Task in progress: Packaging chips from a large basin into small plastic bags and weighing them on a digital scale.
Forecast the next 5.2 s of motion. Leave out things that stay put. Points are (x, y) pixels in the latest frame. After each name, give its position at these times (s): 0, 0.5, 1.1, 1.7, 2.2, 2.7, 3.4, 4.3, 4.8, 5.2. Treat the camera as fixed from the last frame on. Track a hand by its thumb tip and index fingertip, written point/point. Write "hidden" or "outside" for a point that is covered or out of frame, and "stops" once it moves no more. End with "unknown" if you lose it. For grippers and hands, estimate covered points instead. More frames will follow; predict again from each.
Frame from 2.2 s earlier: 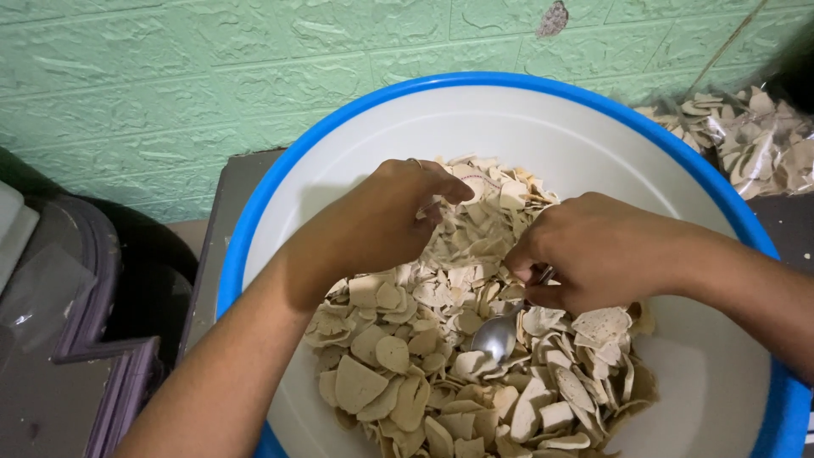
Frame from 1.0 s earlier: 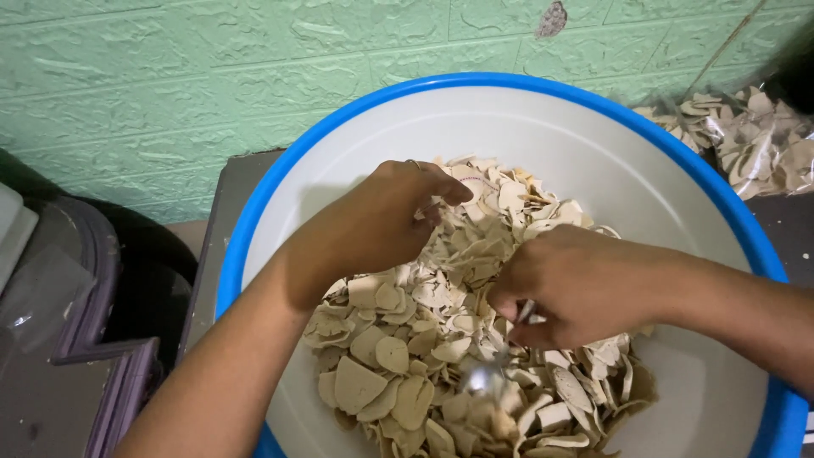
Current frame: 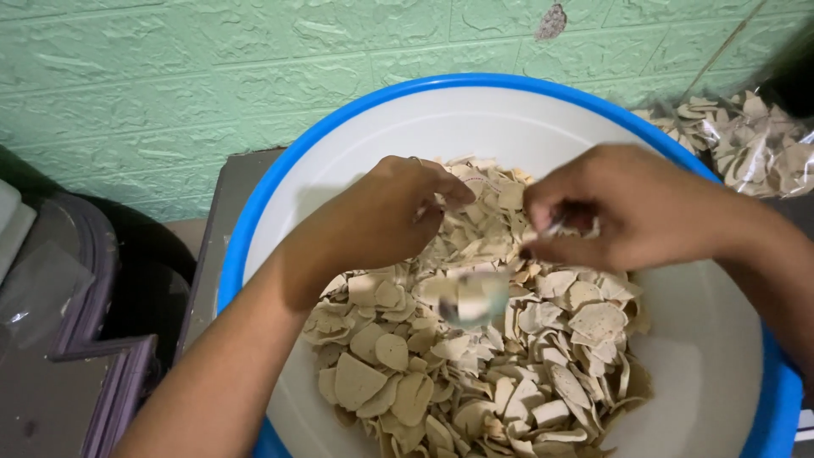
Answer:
metal spoon: (506, 270) (504, 225) (478, 277) (481, 317) (477, 321) (480, 314) (496, 350) (500, 236) (471, 312) (445, 340)
small clear plastic bag of chips: (468, 232) (472, 217) (466, 230) (468, 232) (467, 232) (469, 234) (472, 232) (472, 214) (461, 239) (462, 237)
left hand: (431, 205)/(473, 200) (466, 197)/(449, 228) (425, 203)/(466, 196) (429, 204)/(468, 197) (437, 209)/(458, 199) (442, 206)/(456, 198) (440, 209)/(460, 198) (463, 189)/(429, 224) (455, 206)/(463, 196) (456, 208)/(466, 197)
right hand: (531, 255)/(555, 258) (536, 216)/(571, 225) (516, 260)/(537, 266) (519, 292)/(543, 300) (511, 302)/(516, 299) (513, 298)/(521, 295) (521, 322)/(526, 319) (536, 226)/(574, 239) (505, 292)/(518, 290) (481, 326)/(492, 326)

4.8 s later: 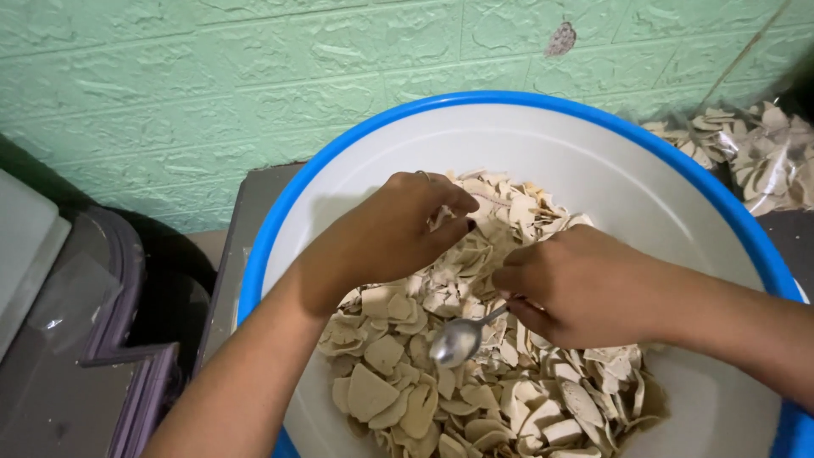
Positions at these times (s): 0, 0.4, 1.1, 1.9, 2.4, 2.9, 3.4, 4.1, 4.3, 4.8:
metal spoon: (481, 324) (455, 352) (479, 354) (509, 244) (500, 320) (472, 346) (484, 364) (481, 365) (472, 359) (486, 369)
small clear plastic bag of chips: (471, 252) (472, 250) (471, 252) (478, 225) (474, 243) stops
left hand: (464, 220)/(473, 210) (465, 222)/(475, 211) (463, 220)/(474, 211) (440, 217)/(475, 213) (442, 217)/(473, 210) (445, 217)/(474, 211) (446, 216)/(474, 212) (449, 218)/(474, 211) stops
right hand: (514, 305)/(528, 304) (490, 339)/(502, 339) (491, 334)/(503, 345) (538, 240)/(593, 240) (529, 301)/(551, 309) (483, 327)/(474, 315) (499, 344)/(510, 335) (496, 343)/(499, 333) (488, 343)/(472, 326) (495, 360)/(491, 348)

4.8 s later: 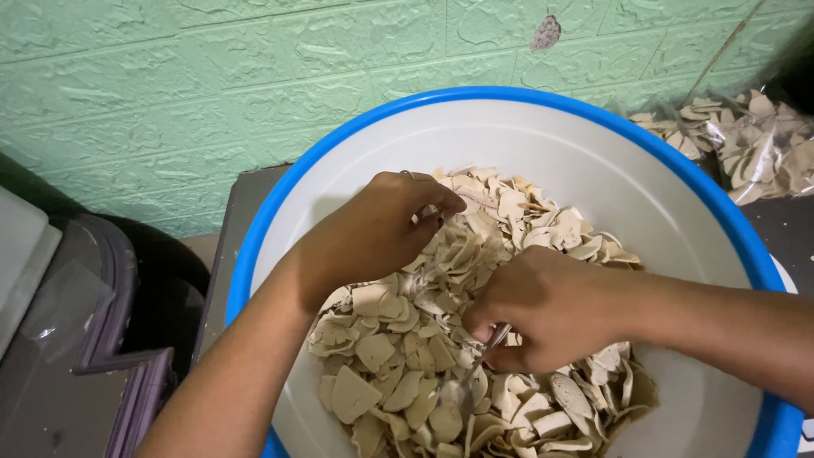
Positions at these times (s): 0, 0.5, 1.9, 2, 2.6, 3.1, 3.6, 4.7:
metal spoon: (474, 365) (491, 302) (465, 334) (465, 334) (489, 291) (488, 276) (465, 325) (468, 341)
right hand: (483, 356)/(478, 344) (513, 299)/(542, 289) (485, 320)/(495, 307) (488, 322)/(500, 307) (529, 283)/(535, 281) (545, 257)/(565, 272) (518, 278)/(515, 288) (494, 325)/(515, 340)

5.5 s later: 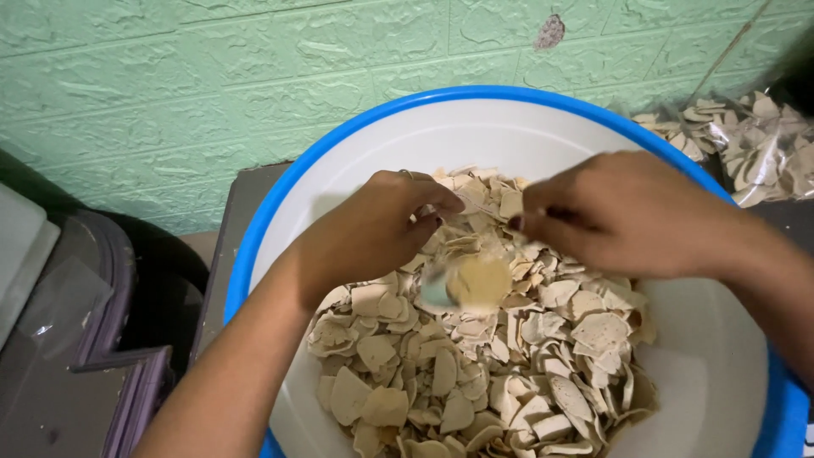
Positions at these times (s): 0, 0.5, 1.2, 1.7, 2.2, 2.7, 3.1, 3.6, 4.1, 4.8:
metal spoon: (477, 261) (492, 265) (456, 365) (461, 377) (458, 390) (456, 388) (458, 386) (468, 390) (467, 353) (504, 251)
right hand: (523, 227)/(555, 254) (525, 256)/(561, 261) (485, 342)/(508, 347) (487, 352)/(513, 354) (489, 348)/(512, 362) (485, 351)/(502, 348) (478, 365)/(503, 359) (484, 370)/(521, 369) (480, 328)/(500, 329) (522, 233)/(604, 238)

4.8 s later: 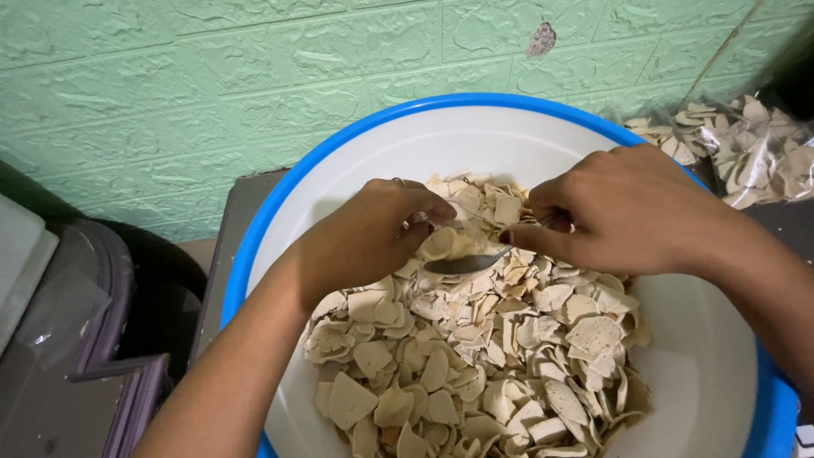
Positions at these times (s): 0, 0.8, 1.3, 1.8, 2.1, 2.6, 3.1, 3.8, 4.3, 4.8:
metal spoon: (496, 256) (474, 267) (493, 225) (569, 97) (556, 138) (462, 255) (471, 313) (462, 347) (480, 297) (518, 181)
small clear plastic bag of chips: (452, 238) (457, 219) (454, 186) (442, 172) (456, 181) (393, 140) (403, 147) (405, 147) (416, 168) (436, 219)
left hand: (418, 222)/(451, 221) (451, 191)/(451, 162) (470, 239)/(467, 229) (461, 226)/(457, 160) (473, 241)/(474, 171) (422, 179)/(402, 142) (429, 186)/(411, 146) (429, 188)/(411, 147) (428, 216)/(415, 160) (429, 283)/(440, 193)
right hand: (513, 238)/(593, 243) (514, 227)/(489, 234) (543, 196)/(505, 180) (539, 153)/(521, 164) (506, 184)/(541, 208) (496, 240)/(511, 258) (487, 294)/(523, 293) (471, 332)/(508, 325) (483, 258)/(501, 271) (570, 136)/(618, 181)

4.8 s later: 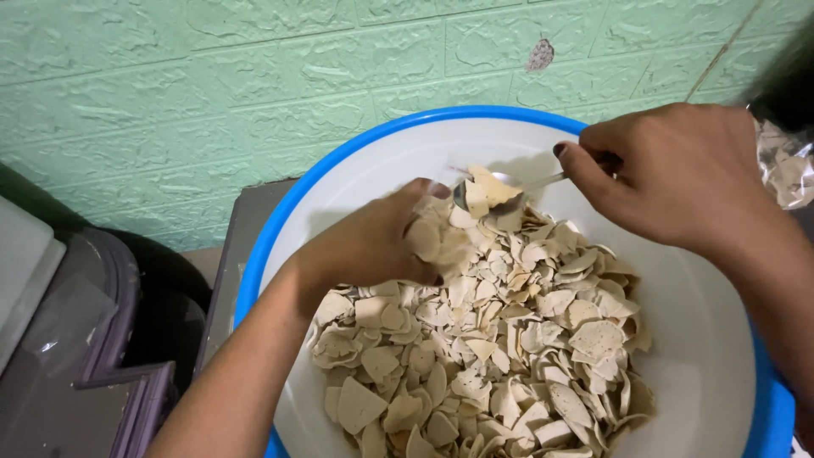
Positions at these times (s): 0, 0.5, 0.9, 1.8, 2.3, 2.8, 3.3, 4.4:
metal spoon: (524, 190) (534, 103) (494, 141) (791, 182) (741, 230) (796, 214) (772, 224) (734, 24)
small clear plastic bag of chips: (445, 226) (455, 211) (459, 210) (747, 256) (726, 293) (726, 293) (726, 293) (635, 120)
left hand: (439, 288)/(449, 202) (454, 271)/(465, 195) (479, 257)/(474, 154) (443, 254)/(453, 185) (425, 257)/(439, 190) (424, 260)/(440, 195) (423, 260)/(437, 197) (467, 249)/(463, 174)
right hand: (574, 147)/(621, 190) (581, 121)/(578, 131) (480, 190)/(473, 194) (810, 230)/(775, 225) (762, 254)/(739, 243) (808, 244)/(790, 261) (778, 250)/(756, 259) (704, 83)/(719, 82)

